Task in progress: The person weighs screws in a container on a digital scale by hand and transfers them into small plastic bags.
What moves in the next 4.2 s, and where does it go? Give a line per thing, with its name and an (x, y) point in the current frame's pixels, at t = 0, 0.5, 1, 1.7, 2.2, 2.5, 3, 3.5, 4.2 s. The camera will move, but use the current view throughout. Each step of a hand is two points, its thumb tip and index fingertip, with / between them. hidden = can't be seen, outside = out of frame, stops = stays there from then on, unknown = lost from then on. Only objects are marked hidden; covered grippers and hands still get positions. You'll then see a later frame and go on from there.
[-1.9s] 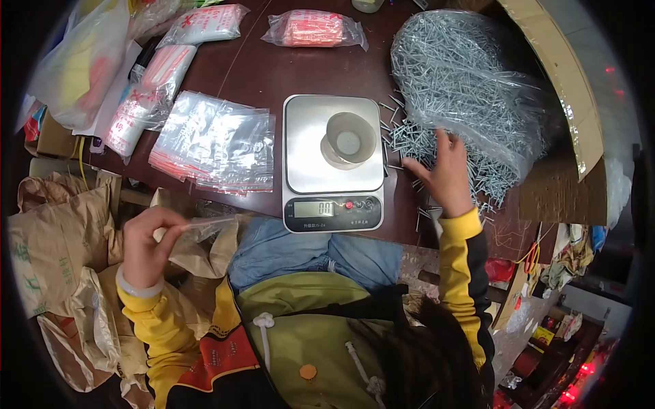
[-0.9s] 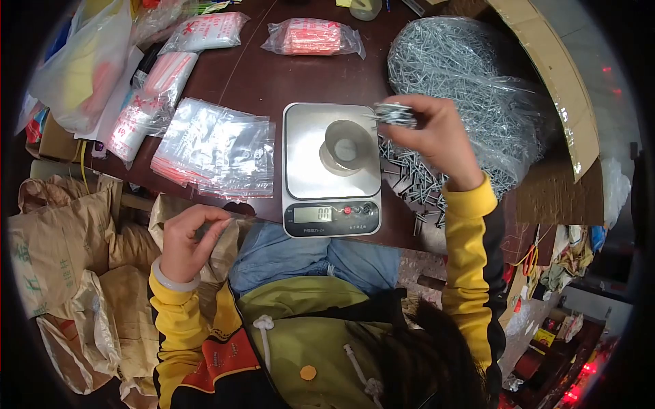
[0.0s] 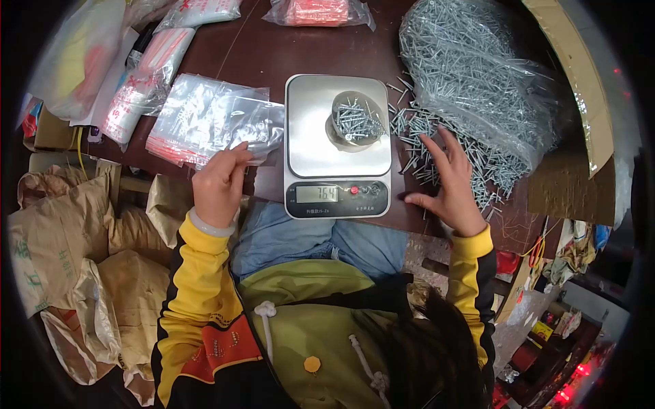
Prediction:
small translucent plastic cup: (355, 122) (355, 122) (355, 122) (355, 122) (355, 122) (355, 122) (355, 122) (383, 161) (353, 126)
small clear zip bag: (256, 131) (245, 138) (302, 193) (345, 302) (347, 285) (353, 278) (336, 225) (345, 176) (310, 172)
handful of silver screws: (357, 119) (357, 119) (357, 119) (357, 119) (357, 119) (357, 119) (356, 120) (366, 168) (311, 175)
left hand: (240, 162)/(247, 151) (210, 164)/(228, 136) (265, 199)/(281, 185) (332, 316)/(334, 301) (334, 301)/(331, 296) (339, 304)/(328, 297) (323, 274)/(320, 262) (331, 201)/(350, 188) (295, 181)/(297, 172)
right hand: (413, 189)/(426, 137) (446, 128)/(447, 120) (381, 126)/(381, 108) (355, 306)/(352, 289) (361, 288)/(375, 279) (364, 274)/(377, 267) (349, 158)/(368, 94) (379, 189)/(355, 129) (357, 154)/(368, 100)

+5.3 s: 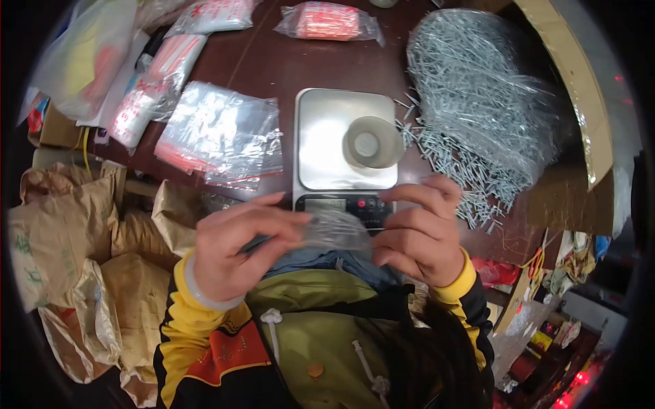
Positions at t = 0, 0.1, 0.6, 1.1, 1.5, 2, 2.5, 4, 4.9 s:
small clear zip bag: (336, 231) (316, 235) (221, 217) (228, 220) (248, 222) hidden hidden hidden hidden
handful of silver screws: (336, 233) (317, 236) (221, 217) (228, 223) hidden hidden hidden hidden hidden
handful of silver screws: hidden hidden hidden (461, 153) (497, 142) (400, 127) (359, 148) stops
left hand: (291, 241)/(292, 236) (273, 250)/(278, 247) (195, 220)/(194, 215) (212, 215)/(212, 213) (233, 218)/(234, 215) (239, 224)/(239, 217) (247, 226)/(249, 218) (360, 167)/(364, 157) (290, 167)/(293, 150)
right hand: (366, 265)/(382, 243) (379, 265)/(392, 206) (427, 217)/(479, 177) (443, 149)/(456, 132) (501, 116)/(485, 104) (409, 84)/(393, 89) (454, 124)/(448, 121) (403, 144)/(408, 135) (405, 132)/(404, 116)

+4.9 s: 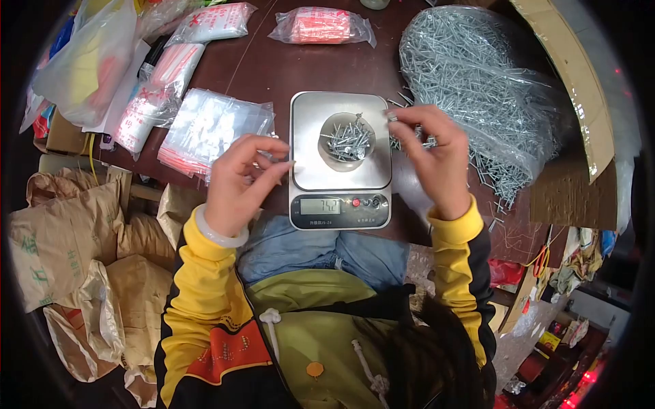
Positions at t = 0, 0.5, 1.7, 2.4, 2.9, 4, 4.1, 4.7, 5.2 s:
small translucent plastic cup: (346, 141) (346, 141) (346, 141) (346, 141) (346, 141) (348, 155) (348, 158) (328, 158) (359, 152)
small clear zip bag: hidden (258, 143) (304, 260) (329, 277) (365, 296) (270, 147) stops
handful of silver screws: (347, 139) (347, 139) (347, 139) (347, 139) (347, 139) (349, 154) (346, 156) (299, 157) (278, 153)
left hand: (283, 167)/(285, 151) (247, 176)/(253, 165) (309, 287)/(298, 271) (329, 296)/(327, 273) (339, 316)/(334, 301) (225, 153)/(210, 131) (251, 160)/(242, 130) (303, 127)/(329, 118) (267, 120)/(283, 96)
right hand: (393, 129)/(392, 114) (381, 159)/(377, 145) (417, 147)/(419, 140) (385, 175)/(385, 154) (373, 284)/(391, 280) (349, 183)/(373, 130) (348, 183)/(370, 135) (333, 189)/(318, 117) (356, 181)/(381, 128)

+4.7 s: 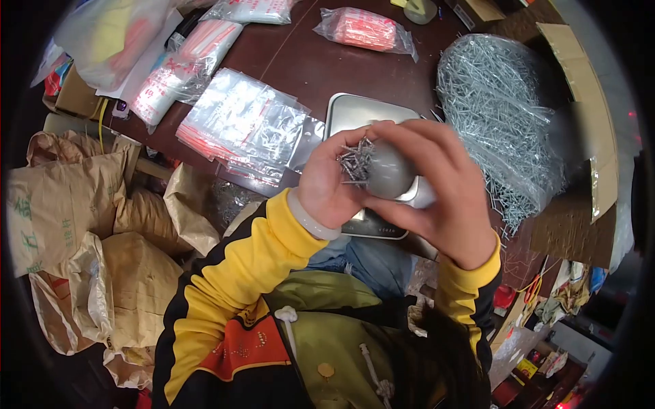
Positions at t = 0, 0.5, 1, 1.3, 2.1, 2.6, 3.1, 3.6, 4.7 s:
small translucent plastic cup: (389, 170) (395, 164) (406, 165) stops
handful of silver screws: (356, 163) (325, 152) (321, 162) (362, 183) (379, 186) (379, 183) (379, 183) (380, 179) (381, 185)
left hand: (350, 131)/(379, 127) (316, 117)/(338, 95) (306, 117)/(344, 86) (341, 143)/(386, 109) (346, 139)/(389, 107) (340, 135)/(388, 107) (341, 134)/(391, 108) (328, 127)/(384, 102) (326, 128)/(393, 110)
right hand: (379, 199)/(385, 128) (386, 191)/(419, 145) (409, 212)/(453, 150) (353, 196)/(413, 133) (443, 173)/(419, 125) (442, 174)/(421, 124) (413, 169)/(422, 124) (449, 172)/(424, 118) (455, 188)/(422, 121)

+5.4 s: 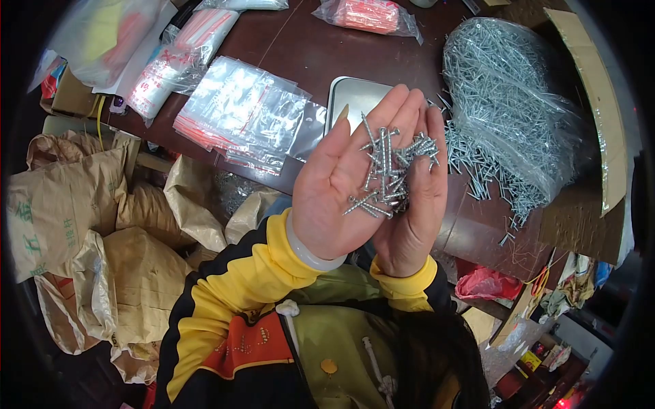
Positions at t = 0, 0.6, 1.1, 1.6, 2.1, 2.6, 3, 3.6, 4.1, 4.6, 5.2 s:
small clear zip bag: (309, 130) (309, 130) (309, 130) (309, 130) (309, 130) (309, 130) (309, 130) (309, 130) (299, 149) (364, 207) (374, 290)
handful of silver screws: (390, 168) (395, 169) (400, 166) (451, 152) (416, 149) stops
left hand: (338, 109)/(407, 91) (331, 108)/(392, 79) (424, 206)/(439, 117) (305, 185)/(264, 98) (243, 130)/(236, 96) (252, 128)/(245, 99) (251, 131)/(243, 101) (273, 128)/(254, 125) (263, 123)/(252, 126) (314, 223)/(329, 207) (361, 310)/(339, 304)
right hand: (423, 156)/(429, 110) (454, 157)/(441, 104) (406, 165)/(377, 142) (485, 121)/(464, 107) (497, 136)/(484, 109) (421, 149)/(420, 97) (440, 152)/(475, 100) (490, 181)/(488, 163) (448, 196)/(454, 194) (396, 248)/(401, 201) (391, 288)/(401, 283)

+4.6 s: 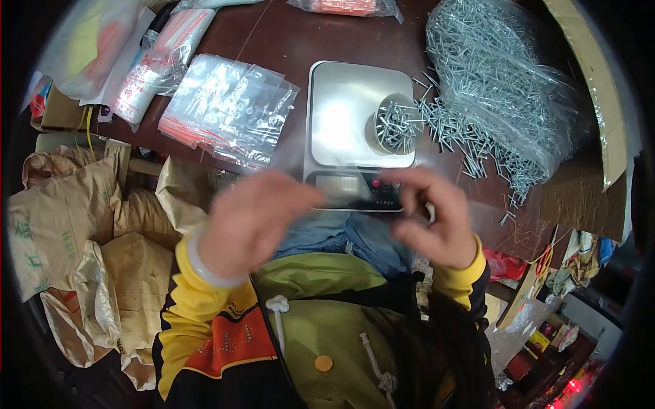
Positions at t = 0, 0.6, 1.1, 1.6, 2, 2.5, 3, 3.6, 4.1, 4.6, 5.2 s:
small translucent plastic cup: (394, 125) (394, 125) (394, 125) (401, 127) (469, 120) (382, 131) stops
small clear zip bag: (343, 188) (366, 278) (365, 273) (364, 269) (366, 272) (363, 268) (364, 268) (363, 269) (360, 263) (344, 271) (338, 259)
handful of silver screws: hidden hidden hidden hidden hidden hidden (466, 138) (477, 119) (386, 132) stops
left hand: (297, 210)/(309, 192) (353, 300)/(329, 294) (352, 305)/(328, 294) (349, 305)/(329, 292) (349, 306)/(331, 293) (348, 303)/(328, 290) (352, 302)/(333, 289) (349, 305)/(332, 291) (346, 297)/(334, 286) (365, 293)/(379, 252) (357, 295)/(374, 234)
right hand: (385, 231)/(386, 181) (384, 275)/(395, 269) (400, 224)/(403, 219) (380, 151)/(422, 98) (490, 135)/(453, 110) (436, 150)/(462, 122) (458, 144)/(462, 120) (462, 127)/(460, 108) (424, 173)/(422, 154) (380, 289)/(370, 282) (454, 157)/(468, 137)

